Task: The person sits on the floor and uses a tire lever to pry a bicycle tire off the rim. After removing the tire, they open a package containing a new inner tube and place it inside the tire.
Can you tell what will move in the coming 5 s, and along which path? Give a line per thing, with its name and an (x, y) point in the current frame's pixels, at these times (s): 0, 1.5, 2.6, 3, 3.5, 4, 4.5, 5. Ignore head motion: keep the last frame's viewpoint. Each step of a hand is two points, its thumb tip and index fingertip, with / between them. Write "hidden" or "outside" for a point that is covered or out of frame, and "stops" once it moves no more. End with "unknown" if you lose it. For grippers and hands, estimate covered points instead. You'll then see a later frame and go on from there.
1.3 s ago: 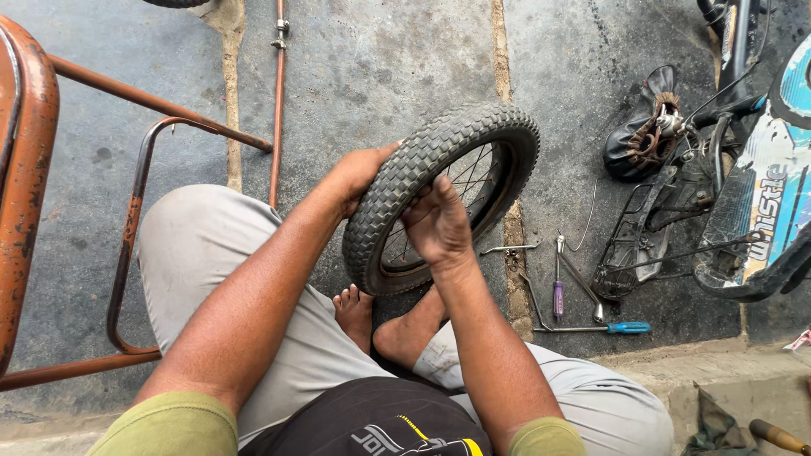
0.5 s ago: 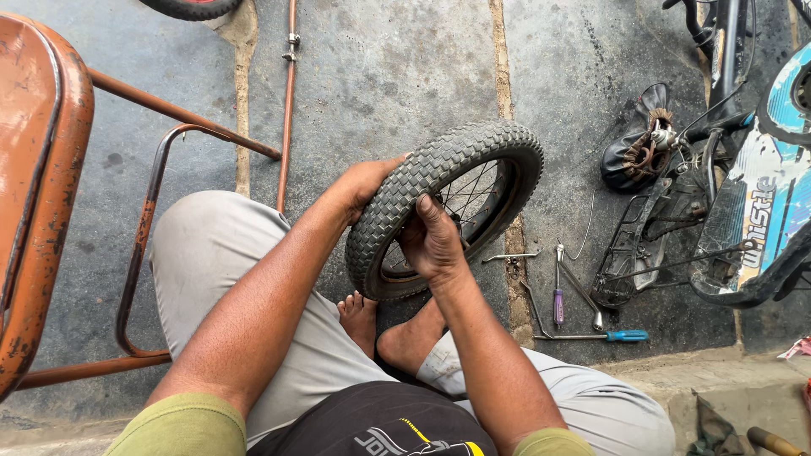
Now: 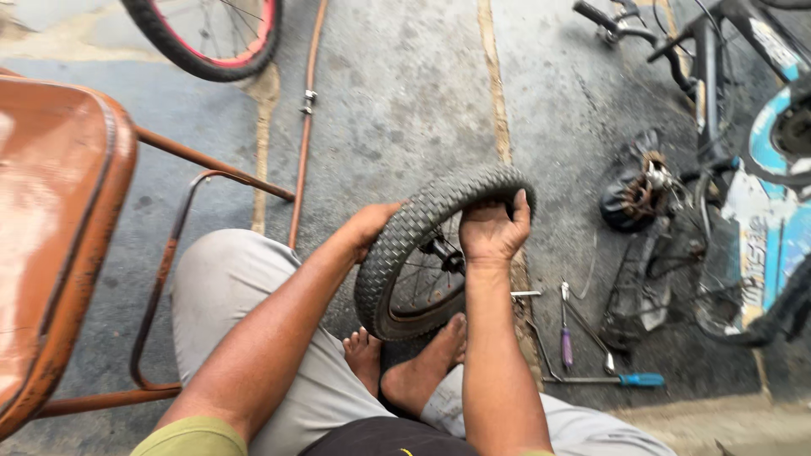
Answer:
small bicycle wheel with knobby tire: (441, 251) (454, 249) (452, 232) (453, 233) (444, 236) (441, 237) (466, 250) (484, 348)
left hand: (407, 202)/(420, 223) (417, 193)/(428, 205) (418, 187)/(421, 220) (412, 189)/(415, 219) (405, 204)/(414, 206) (398, 197)/(411, 204) (446, 208)/(439, 238) (515, 380)/(490, 369)
right hand: (526, 191)/(506, 174) (401, 277)/(388, 258) (488, 199)/(463, 182) (426, 252)/(406, 233) (526, 182)/(497, 173) (403, 262)/(382, 268) (529, 263)/(533, 259) (511, 331)/(525, 304)

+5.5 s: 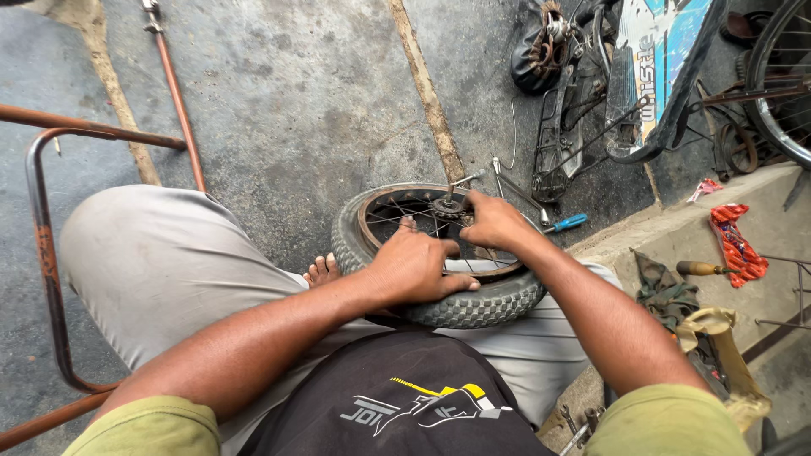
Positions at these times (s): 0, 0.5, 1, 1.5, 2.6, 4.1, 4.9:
small bicycle wheel with knobby tire: (440, 251) (494, 134) (489, 111) (443, 48) (375, 145) (374, 131) (370, 130)
metal tire lever: (466, 180) (466, 180) (466, 180) (466, 180) (464, 190) (493, 197) (571, 246)
left hand: (475, 285)/(452, 257) (383, 115)/(374, 110) (383, 110)/(366, 81) (431, 147)/(438, 79) (356, 231)/(362, 219) (352, 236)/(354, 207) (354, 219)/(351, 185)
right hand: (466, 233)/(469, 204) (513, 167)/(550, 140) (497, 154)/(544, 140) (443, 180)/(467, 145) (431, 212)/(437, 200) (496, 192)/(506, 185) (588, 354)/(596, 352)

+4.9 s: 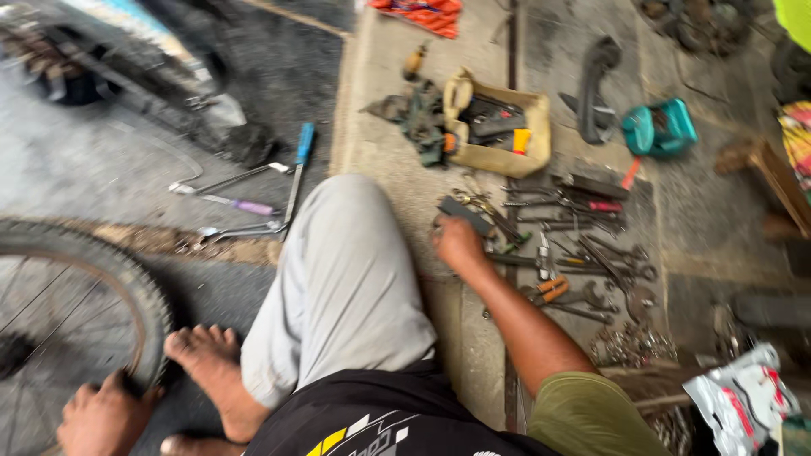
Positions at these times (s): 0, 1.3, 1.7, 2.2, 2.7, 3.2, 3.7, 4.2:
small bicycle wheel with knobby tire: (44, 336) hidden (19, 347) stops
silver and red inner tube package: (741, 399) (698, 354) (700, 348) (471, 252) (355, 277) (343, 331) (340, 317) (323, 321)
brass-handled scissors: (482, 205) (482, 205) (482, 205) (482, 205) (482, 205) (482, 205) (482, 205) (496, 245)
right hand: (434, 232)/(438, 223) (686, 339)/(744, 363) (700, 347)/(758, 352) (475, 253)/(483, 201) (414, 241)/(411, 229) (367, 294)/(367, 280) (501, 234)/(505, 221) (515, 242)/(512, 219)

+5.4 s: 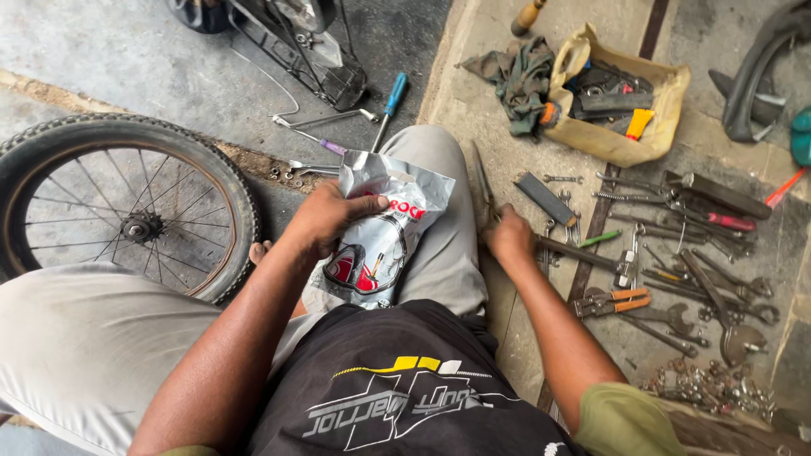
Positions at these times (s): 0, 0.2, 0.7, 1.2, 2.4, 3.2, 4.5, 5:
silver and red inner tube package: (383, 231) (379, 224) (371, 218) (361, 223) (381, 253) (399, 270) (435, 249) (409, 218)
brass-handled scissors: (487, 196) (483, 204) (468, 238) (456, 240) (441, 236) (522, 216) hidden (494, 261)
silver strip of packaging: hidden hidden hidden hidden (403, 188) (421, 222) (349, 185) (319, 176)
left hand: (383, 200)/(383, 195) (377, 184)/(379, 177) (366, 178)/(369, 176) (358, 184)/(361, 187) (398, 216)/(401, 215) (400, 238)/(405, 230) (382, 226)/(373, 189) (357, 227)/(352, 210)
right hand: (493, 225)/(501, 212) (496, 235)/(512, 218) (469, 298)/(479, 237) (464, 289)/(474, 237) (451, 277)/(464, 240) (513, 251)/(540, 232) (467, 295)/(476, 231) (532, 271)/(531, 210)

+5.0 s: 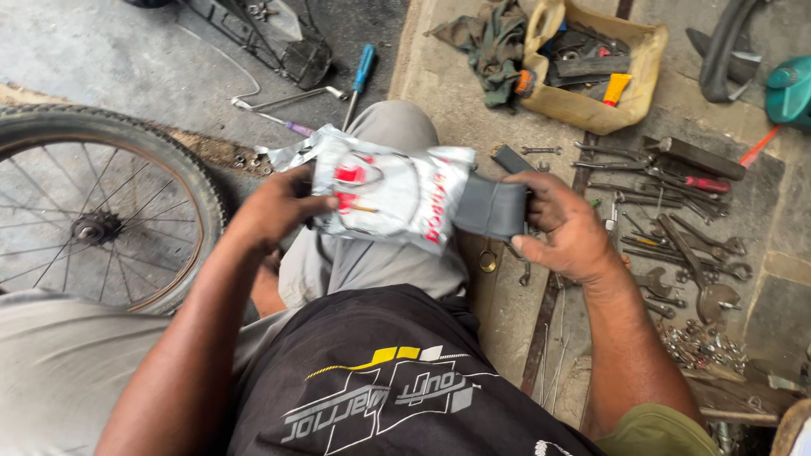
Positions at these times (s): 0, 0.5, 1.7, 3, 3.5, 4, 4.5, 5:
silver and red inner tube package: (387, 193) (507, 222) (515, 249) stops
black rubber inner tube: (492, 208) (532, 153) (317, 180) (360, 207) (365, 230) (338, 194) (337, 227) (359, 222)
left hand: (335, 205)/(328, 188) (415, 223)/(401, 172) (325, 189)/(307, 154) (360, 223)/(342, 170) (354, 246)/(353, 193) (305, 182)/(341, 181) (311, 181)/(360, 204) (332, 185)/(371, 220)
right hand: (513, 242)/(511, 180) (575, 209)/(597, 147) (347, 228)/(349, 219) (388, 167)/(394, 163) (465, 90)/(470, 83) (514, 144)/(516, 132) (362, 223)/(328, 192) (348, 184)/(350, 173)

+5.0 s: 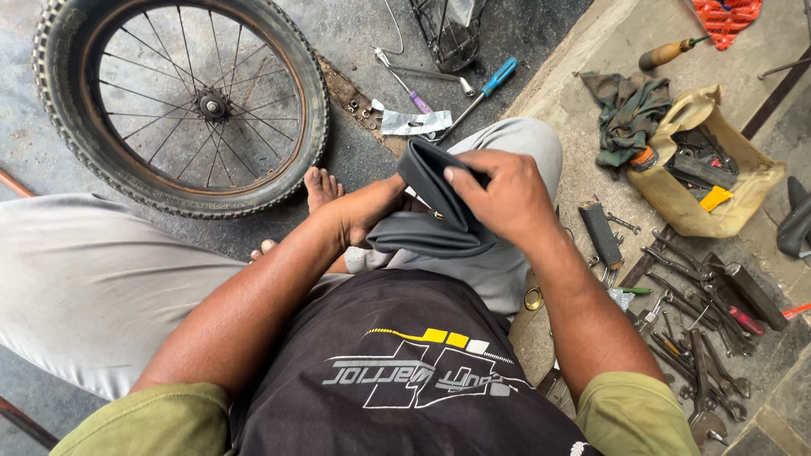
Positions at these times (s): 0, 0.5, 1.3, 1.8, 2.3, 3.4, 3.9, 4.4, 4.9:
black rubber inner tube: (431, 209) (434, 205) (467, 202) (471, 198) (475, 210) (502, 134) (455, 154) (464, 146) (491, 141)
left hand: (414, 164)/(432, 211) (420, 168)/(422, 230) (425, 208)/(428, 213) (363, 126)/(395, 168) (378, 196)/(386, 166) (398, 19)/(414, 29) (360, 75)/(373, 75) (351, 89)/(363, 87) (357, 76)/(373, 71)
right hand: (450, 172)/(452, 161) (447, 168)/(449, 159) (517, 170)/(525, 162) (561, 178)/(565, 165) (554, 194)/(559, 183) (650, 204)/(649, 198) (588, 175)/(585, 171) (619, 173)/(607, 167) (667, 179)/(659, 166)

